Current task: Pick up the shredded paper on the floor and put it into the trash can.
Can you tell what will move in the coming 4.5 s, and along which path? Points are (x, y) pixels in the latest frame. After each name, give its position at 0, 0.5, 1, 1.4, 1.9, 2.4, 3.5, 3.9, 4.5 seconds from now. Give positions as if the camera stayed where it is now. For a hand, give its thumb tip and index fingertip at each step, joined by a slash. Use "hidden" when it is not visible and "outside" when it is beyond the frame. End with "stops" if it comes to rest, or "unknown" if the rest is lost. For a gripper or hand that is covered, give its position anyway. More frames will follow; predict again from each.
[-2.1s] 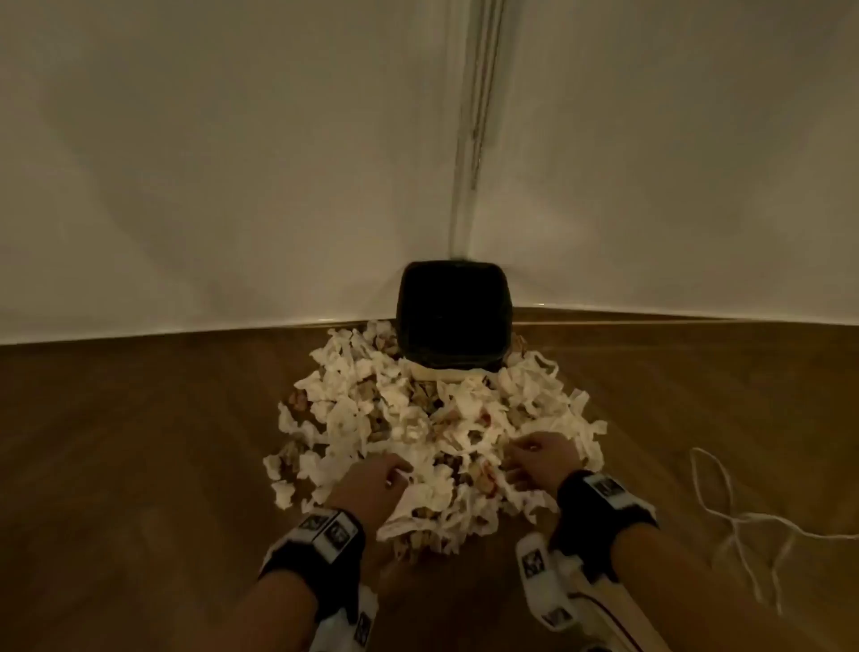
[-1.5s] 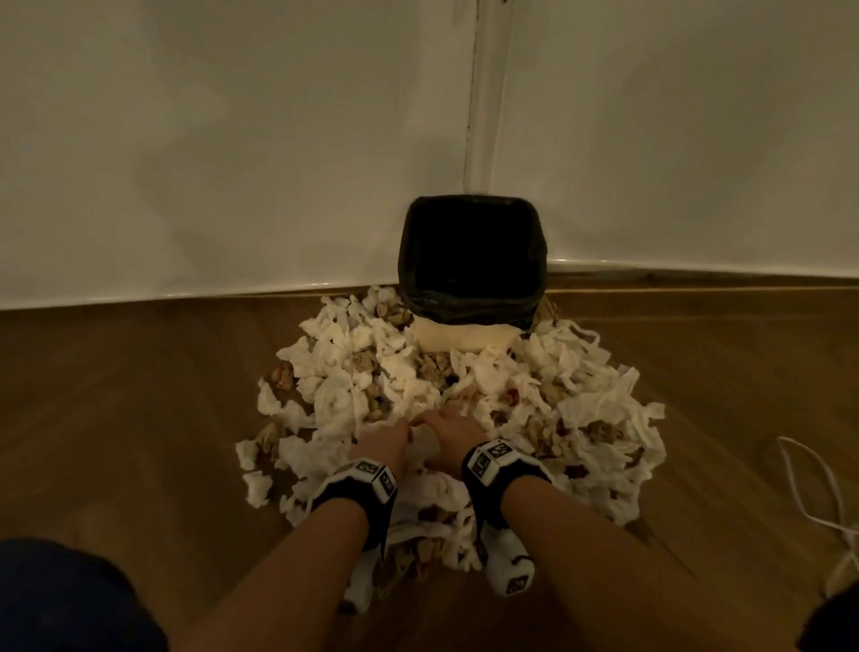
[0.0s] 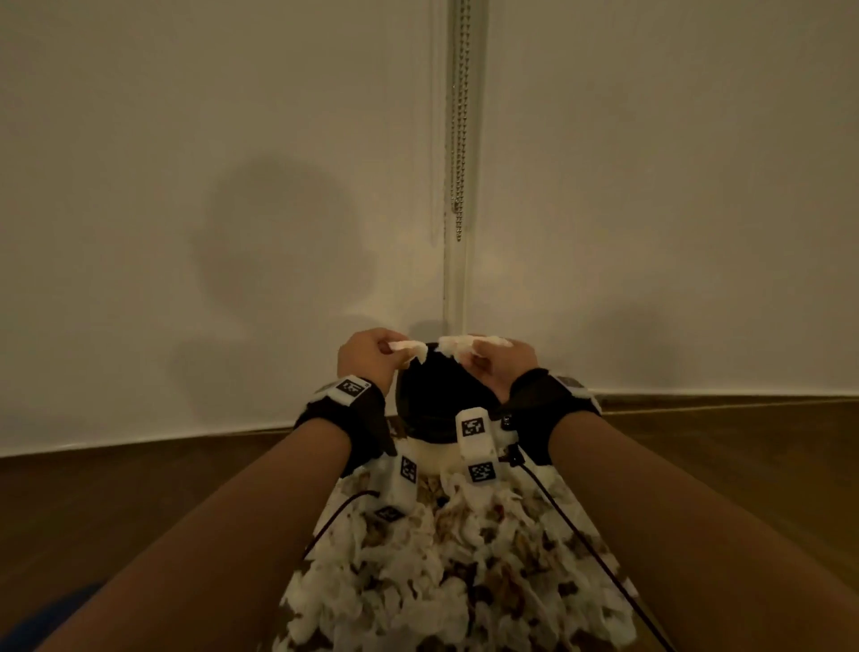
small white paper scrap: (409, 350) (433, 382) hidden hidden hidden hidden hidden hidden hidden
small white paper scrap: hidden hidden hidden hidden (417, 519) (421, 470) hidden hidden hidden
clump of shredded white paper: hidden hidden hidden hidden hidden hidden hidden (471, 501) (449, 535)
left hand: (413, 348)/(408, 343) (435, 370)/(427, 355) (441, 486)/(441, 496) (421, 523)/(419, 509) (421, 524)/(412, 524) (424, 465)/(428, 471) (424, 377)/(441, 389) (441, 491)/(444, 503) (431, 567)/(427, 555)
right hand: (471, 349)/(464, 344) (486, 373)/(464, 376) (491, 476)/(489, 488) (454, 522)/(458, 519) (451, 505)/(459, 510) (498, 461)/(484, 474) (515, 381)/(498, 389) (508, 495)/(509, 506) (468, 553)/(467, 528)

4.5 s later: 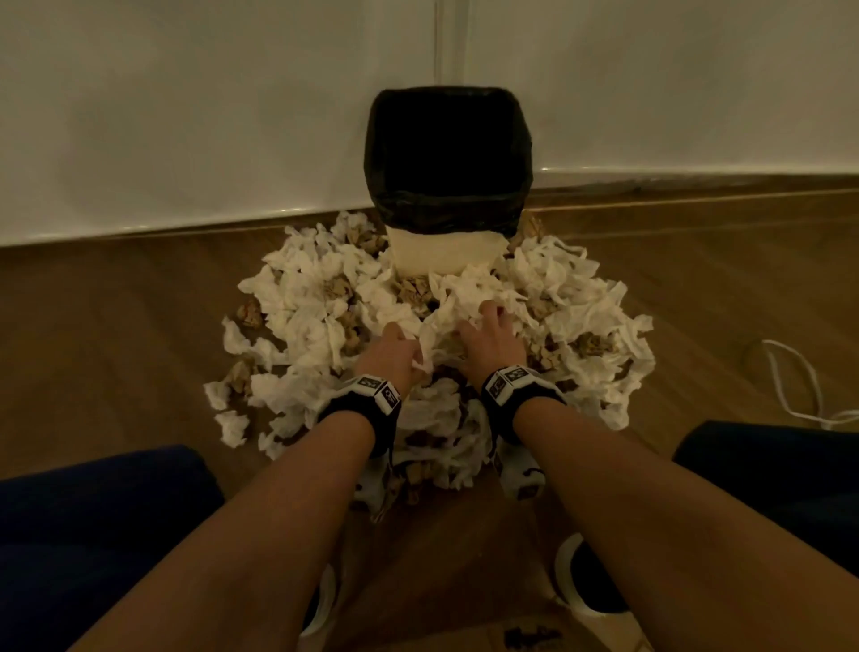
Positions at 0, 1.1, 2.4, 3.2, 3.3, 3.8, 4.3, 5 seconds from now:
clump of shredded white paper: (440, 339) (438, 331) (445, 195) hidden hidden hidden hidden hidden
crumpled white paper scrap: hidden hidden hidden hidden hidden (479, 363) (454, 321) (422, 96)
bunch of white, brown and red paper scraps: hidden hidden hidden (511, 373) (511, 373) (506, 377) (505, 340) (499, 123)
left hand: (421, 370)/(416, 358) (396, 323)/(395, 308) (394, 102)/(402, 110) (480, 377)/(487, 355) (483, 376)/(494, 351) (474, 352)/(472, 354) (442, 320)/(445, 309) (408, 85)/(408, 79)
right hand: (462, 355)/(462, 331) (497, 317)/(495, 302) (550, 106)/(518, 125) (493, 391)/(526, 377) (496, 390)/(525, 376) (497, 378)/(508, 386) (520, 333)/(504, 336) (522, 107)/(506, 113)

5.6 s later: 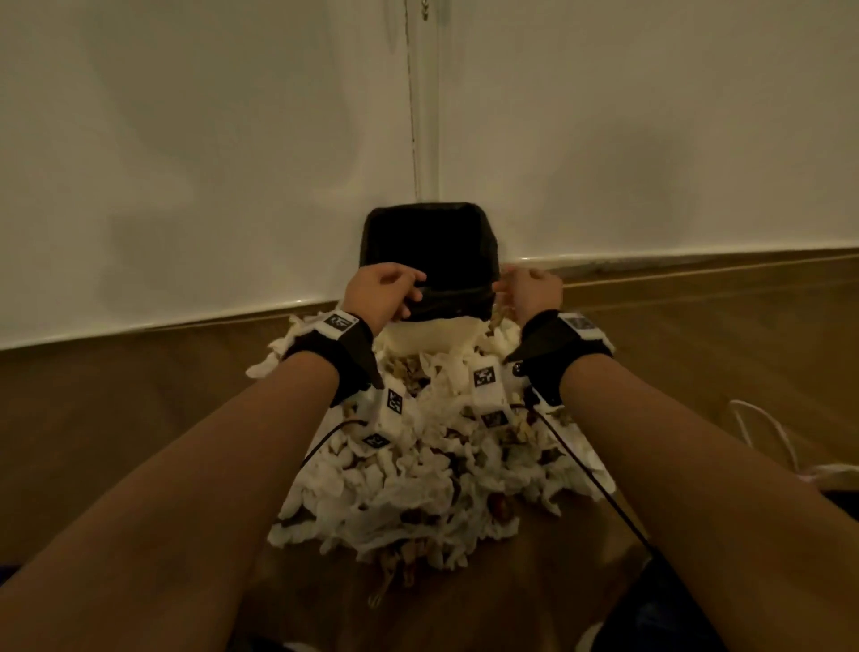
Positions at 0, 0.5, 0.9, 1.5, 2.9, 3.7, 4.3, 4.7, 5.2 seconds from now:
small white paper scrap: hidden hidden (468, 418) (418, 299) hidden hidden hidden hidden hidden
crumpled brown paper scrap: hidden hidden (505, 433) (497, 316) hidden hidden hidden hidden hidden
large clump of shredded white paper: hidden hidden hidden hidden hidden (425, 418) (438, 389) (440, 280) (445, 193)
left hand: (404, 271)/(419, 278) (460, 409)/(462, 392) (459, 412)/(469, 391) (440, 354)/(432, 302) (418, 324)/(423, 323) (396, 462)/(404, 451) (396, 394)/(393, 390) (387, 291)/(385, 284) (397, 172)/(391, 165)
right hand: (518, 273)/(500, 272) (501, 424)/(525, 406) (510, 437)/(507, 430) (485, 323)/(494, 311) (483, 339)/(474, 334) (476, 411)/(475, 384) (482, 375)/(485, 365) (493, 283)/(491, 275) (496, 202)/(500, 197)

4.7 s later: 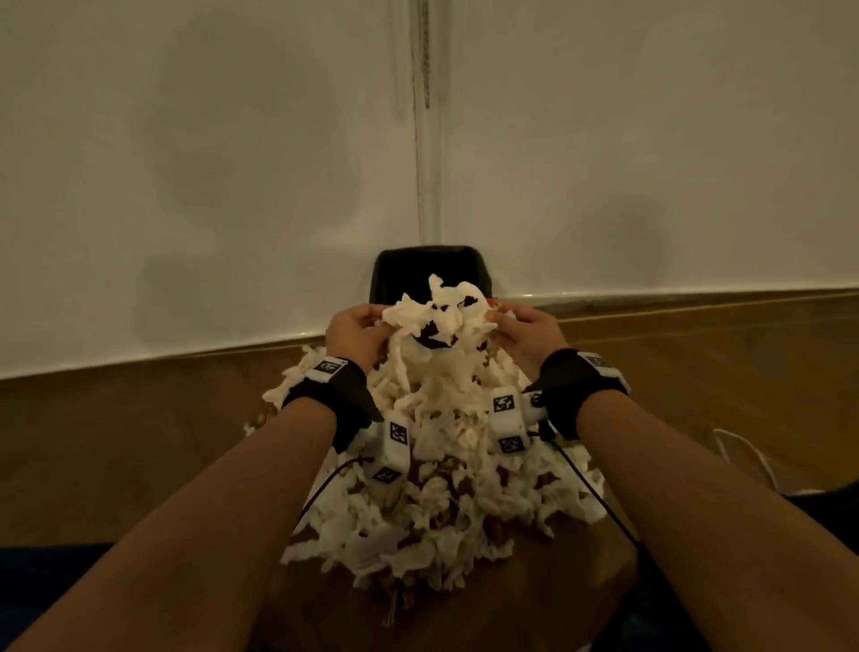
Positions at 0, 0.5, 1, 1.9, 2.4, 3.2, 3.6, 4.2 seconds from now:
large clump of shredded white paper: (440, 313) (444, 241) (423, 319) (421, 313) (421, 313) (421, 313) (421, 313) hidden
long white paper strip: hidden hidden hidden hidden (425, 438) (417, 394) (412, 345) (419, 228)
crumpled white paper scrap: hidden hidden hidden hidden (473, 419) (480, 382) (477, 326) (481, 210)
left hand: (394, 322)/(393, 316) (405, 224)/(400, 219) (415, 292)/(398, 280) (408, 430)/(407, 423) (414, 431)/(417, 422) (403, 389)/(413, 386) (405, 331)/(412, 324) (399, 191)/(404, 181)
right hand: (486, 316)/(484, 310) (487, 249)/(490, 245) (468, 296)/(468, 292) (488, 429)/(492, 421) (483, 438)/(475, 411) (491, 382)/(487, 379) (493, 329)/(490, 315) (496, 213)/(491, 208)

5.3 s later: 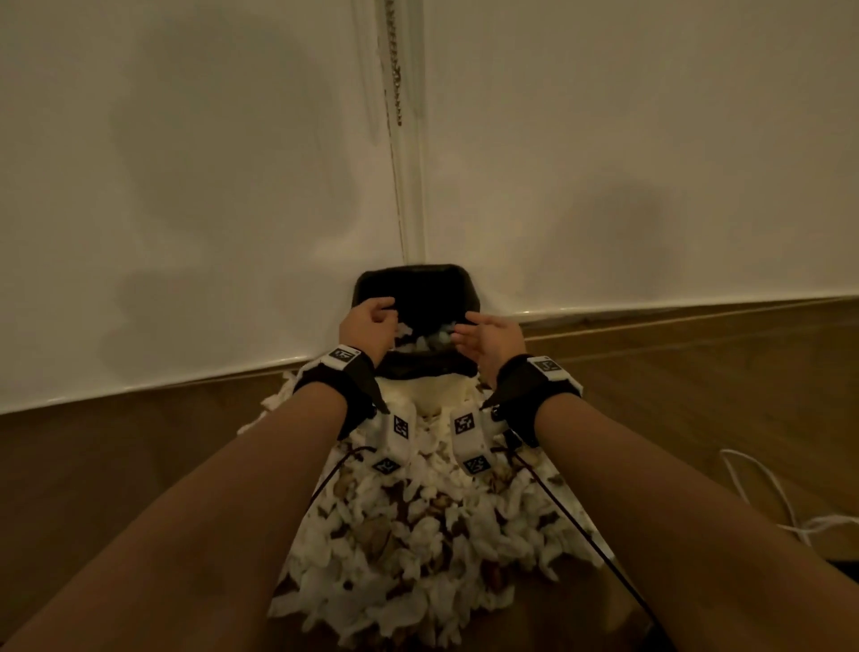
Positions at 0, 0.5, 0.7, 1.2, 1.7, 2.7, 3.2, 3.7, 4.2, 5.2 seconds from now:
crumpled white paper wad: hidden hidden hidden hidden hidden (393, 436) (385, 360) (379, 276) (396, 289) (404, 340)
twisted white paper strip: hidden hidden hidden hidden hidden (469, 447) (457, 374) (454, 286) (449, 300) (440, 321)
left hand: (391, 313)/(393, 302) (414, 463)/(423, 464) (421, 509)/(425, 507) (444, 539)/(438, 514) (419, 530)/(424, 523) (399, 449)/(393, 426) (390, 361)/(381, 338) (390, 274)/(382, 255) (401, 300)/(394, 289) (435, 459)/(441, 462)
right hand: (477, 333)/(467, 320) (459, 457)/(450, 461) (452, 496)/(453, 488) (445, 529)/(441, 501) (464, 521)/(457, 515) (488, 445)/(488, 428) (479, 366)/(479, 350) (469, 261)/(470, 246) (450, 294)/(449, 278) (483, 448)/(474, 444)

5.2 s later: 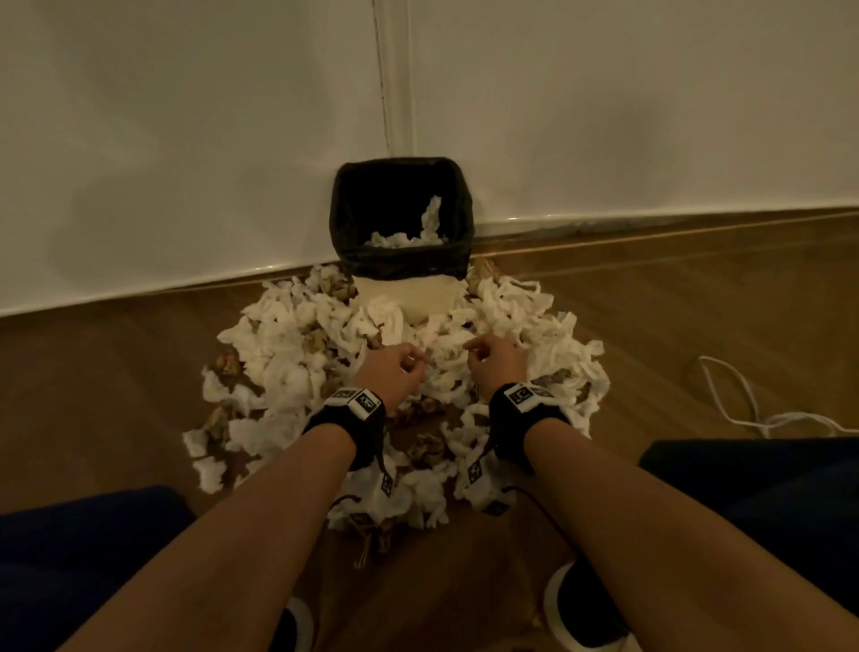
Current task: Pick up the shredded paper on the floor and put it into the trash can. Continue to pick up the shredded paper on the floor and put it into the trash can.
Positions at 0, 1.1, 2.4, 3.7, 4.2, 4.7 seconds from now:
crumpled brown paper ball: hidden (418, 411) (369, 261) hidden hidden hidden
bunch of white paper shreds: hidden (469, 406) (473, 260) (431, 199) (396, 235) (396, 235)
left hand: (423, 359)/(429, 362) (410, 436)/(426, 428) (383, 259)/(367, 238) (367, 190)/(370, 184) (364, 245)/(386, 251) (426, 415)/(431, 421)
right hand: (471, 350)/(462, 347) (454, 427)/(449, 434) (471, 249)/(456, 237) (435, 178)/(413, 187) (480, 243)/(473, 239) (456, 417)/(457, 422)

